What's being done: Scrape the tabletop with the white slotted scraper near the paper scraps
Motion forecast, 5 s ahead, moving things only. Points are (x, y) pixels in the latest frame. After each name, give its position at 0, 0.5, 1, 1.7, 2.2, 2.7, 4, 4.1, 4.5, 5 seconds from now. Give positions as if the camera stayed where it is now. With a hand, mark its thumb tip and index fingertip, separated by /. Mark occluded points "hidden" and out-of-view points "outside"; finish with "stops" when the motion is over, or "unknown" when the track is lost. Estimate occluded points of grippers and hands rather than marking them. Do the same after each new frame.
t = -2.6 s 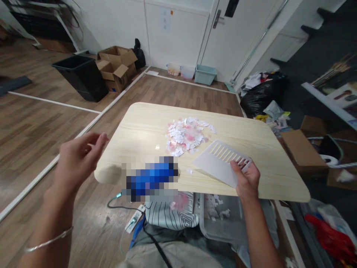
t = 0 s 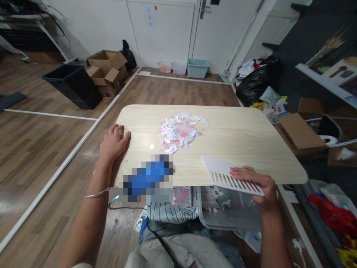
white slotted scraper: (230, 176) (233, 179) (248, 194) (230, 177) (252, 205) (236, 176) (226, 155) (225, 155) (222, 154) (219, 147)
right hand: (240, 183)/(231, 178) (246, 188)/(235, 182) (265, 197)/(250, 192) (243, 182)/(231, 179) (276, 206)/(255, 202) (246, 179)/(238, 177) (230, 153)/(228, 155) (228, 154)/(226, 154) (225, 154)/(224, 156) (223, 151)/(225, 151)

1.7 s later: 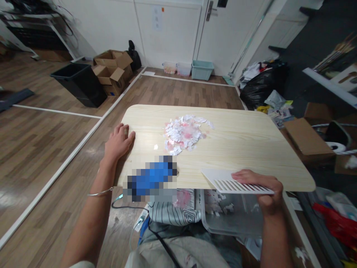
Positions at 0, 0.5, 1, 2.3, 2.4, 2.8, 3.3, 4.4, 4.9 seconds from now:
white slotted scraper: (235, 182) (258, 212) (241, 182) (231, 159) (230, 159) (227, 158) (224, 151) (244, 166) (241, 175)
small white paper scrap: hidden hidden hidden hidden hidden hidden (191, 149) (209, 161) (209, 165)
right hand: (250, 188)/(237, 184) (285, 215)/(261, 209) (252, 185)/(244, 182) (236, 158)/(233, 159) (234, 158)/(230, 158) (231, 158)/(229, 160) (229, 155)/(230, 155) (253, 165)/(253, 170) (249, 179)/(244, 178)

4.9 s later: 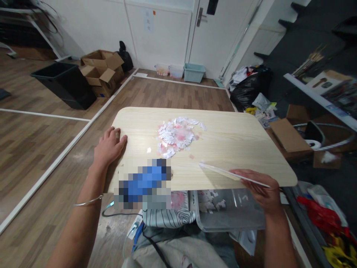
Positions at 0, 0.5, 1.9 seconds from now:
white slotted scraper: (231, 174) (245, 185) (220, 185)
small white paper scrap: (201, 165) (202, 180) hidden
right hand: (238, 177)/(234, 176) (249, 191)/(247, 186) (227, 187)/(220, 184)

